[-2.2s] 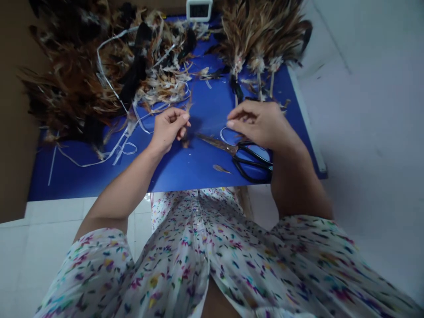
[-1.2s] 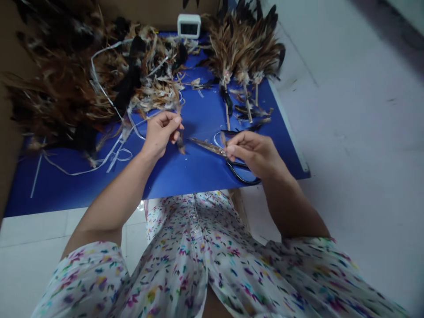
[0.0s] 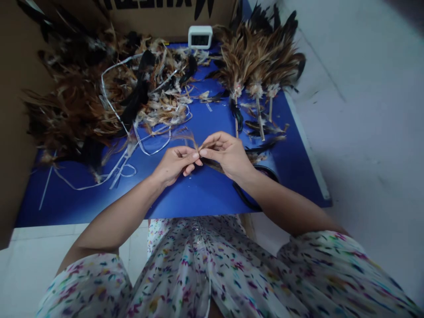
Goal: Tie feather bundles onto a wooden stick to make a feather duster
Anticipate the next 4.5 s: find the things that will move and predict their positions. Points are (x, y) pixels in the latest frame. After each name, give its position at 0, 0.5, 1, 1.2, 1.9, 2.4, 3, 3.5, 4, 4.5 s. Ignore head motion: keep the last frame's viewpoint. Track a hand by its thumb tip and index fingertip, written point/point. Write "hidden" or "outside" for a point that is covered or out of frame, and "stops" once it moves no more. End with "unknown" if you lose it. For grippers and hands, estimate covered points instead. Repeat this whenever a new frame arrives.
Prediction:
small brown feather tuft: (195, 146) (198, 140) (194, 137) (194, 135) (194, 136) (195, 137) (176, 131) (179, 130) (238, 99) hidden
bunch of feather dusters on sticks: (258, 62) (258, 62) (258, 62) (258, 62) (258, 62) (258, 62) (258, 62) (258, 62) (264, 56) (267, 60)
long black feather: (264, 147) (264, 147) (264, 147) (264, 147) (264, 147) (259, 135) (203, 109) (190, 110) stops
long brown feather: hidden hidden (251, 156) (255, 154) (297, 172) stops
left hand: (205, 154)/(200, 159) (204, 153)/(196, 157) (201, 150)/(194, 153) (200, 149)/(193, 152) (201, 150)/(194, 152) (200, 150)/(194, 154) (181, 133)/(176, 137) (187, 137)/(181, 141) (240, 110)/(234, 112) (256, 97)/(250, 97)
right hand: (198, 152)/(205, 145) (214, 142)/(215, 138) (265, 159)/(260, 160) (271, 159)/(267, 162) (284, 139)/(282, 127) (280, 138)/(275, 140) (238, 119)/(236, 117) (261, 127)/(264, 118) (264, 112)/(269, 105) unknown

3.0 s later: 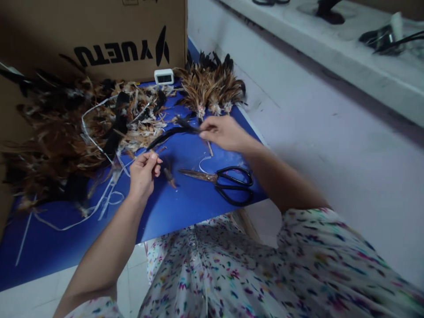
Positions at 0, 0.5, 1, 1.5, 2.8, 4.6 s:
small brown feather tuft: (156, 153) (158, 152) (201, 120) hidden hidden hidden
bunch of feather dusters on sticks: (210, 90) (210, 90) (214, 87) (217, 90) (192, 118) (235, 65)
long black feather: (176, 132) (144, 161) stops
left hand: (160, 154)/(157, 158) (166, 157)/(162, 161) (205, 127)/(201, 129) (215, 116)/(211, 117) (155, 145)/(151, 149) (192, 135)/(196, 136)
right hand: (203, 135)/(202, 134) (227, 137)/(228, 129) (227, 125)/(229, 119) unknown

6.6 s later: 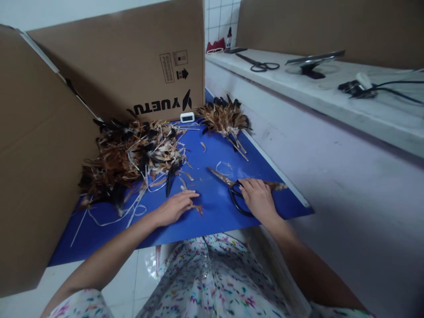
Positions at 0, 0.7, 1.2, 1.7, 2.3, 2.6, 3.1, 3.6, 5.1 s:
small brown feather tuft: hidden hidden hidden hidden (142, 165) (144, 163) (144, 161) hidden (159, 165)
black feather with grey fluff: hidden hidden hidden hidden hidden hidden (164, 147) (181, 141) (183, 155)
left hand: (191, 207)/(191, 209) (169, 166)/(169, 169) (141, 178)/(141, 180) (141, 191)/(140, 194) (142, 162)/(141, 169) (143, 162)/(142, 169) (143, 164)/(144, 167) (145, 164)/(143, 167) (161, 166)/(159, 172)
right hand: (242, 186)/(239, 181) (201, 149)/(212, 145) (186, 158)/(182, 151) (179, 172)/(179, 161) (178, 163)/(174, 165) (169, 156)/(167, 158) (165, 148)/(165, 152) (181, 139)/(175, 137) (189, 162)/(190, 160)

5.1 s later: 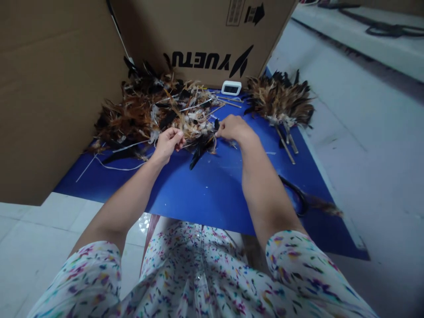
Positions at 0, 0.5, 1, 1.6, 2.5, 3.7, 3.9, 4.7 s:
small brown feather tuft: (184, 129) (196, 137) (208, 148) (209, 147) (205, 145) (205, 146) (200, 141) (200, 140)
left hand: (185, 132)/(181, 137) (200, 139)/(194, 145) (212, 156)/(205, 159) (212, 157)/(206, 163) (209, 157)/(204, 161) (210, 155)/(201, 159) (205, 150)/(197, 154) (205, 149)/(197, 153)
right hand: (217, 139)/(219, 137) (214, 140)/(217, 138) (215, 144)/(226, 146) (213, 151)/(217, 150) (211, 153)/(212, 154) (224, 142)/(224, 146) (224, 148)/(222, 148) (224, 144)/(222, 147)

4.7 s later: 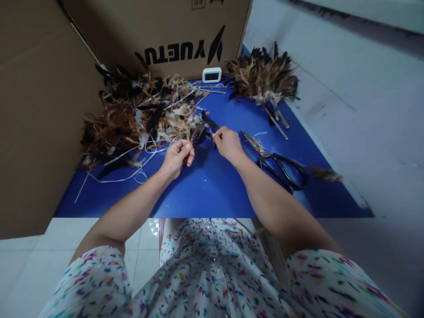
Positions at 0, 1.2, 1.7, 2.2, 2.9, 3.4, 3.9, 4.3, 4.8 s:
small brown feather tuft: (188, 136) (189, 137) (193, 141) (196, 143) (195, 143) (197, 143) (200, 141) (201, 141) (196, 136)
slim brown feather: (213, 134) (216, 114) (202, 137) (204, 141) (203, 140) hidden hidden hidden hidden
left hand: (195, 144)/(188, 150) (195, 143)/(189, 150) (197, 148)/(192, 154) (200, 150)/(195, 156) (201, 151)/(195, 158) (201, 150)/(195, 155) (202, 151)/(195, 158) (202, 154)/(199, 157) (198, 149)/(194, 152)
right hand: (214, 135)/(214, 138) (211, 127)/(212, 127) (197, 145)/(199, 144) (197, 150)/(197, 147) (197, 149)/(198, 148) (197, 152)/(198, 149) (195, 152)/(197, 150) (194, 153)/(200, 153) (203, 136)/(203, 135)

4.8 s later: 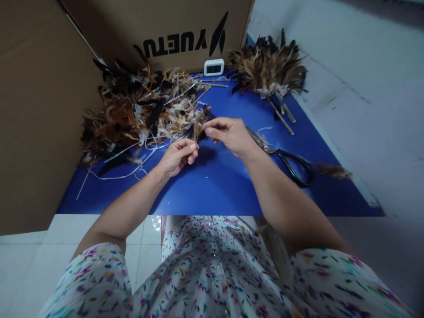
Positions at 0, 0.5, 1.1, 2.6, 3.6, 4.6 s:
small brown feather tuft: (197, 132) (186, 131) (189, 132) (195, 131) (197, 131) (200, 132)
left hand: (199, 146)/(195, 149) (192, 138)/(189, 141) (194, 140)/(191, 142) (198, 143)/(195, 147) stops
right hand: (204, 132)/(204, 131) (210, 136)/(208, 131) (212, 135)/(212, 137) (195, 146)/(196, 142) (196, 141)/(201, 142) (193, 141)/(200, 144)

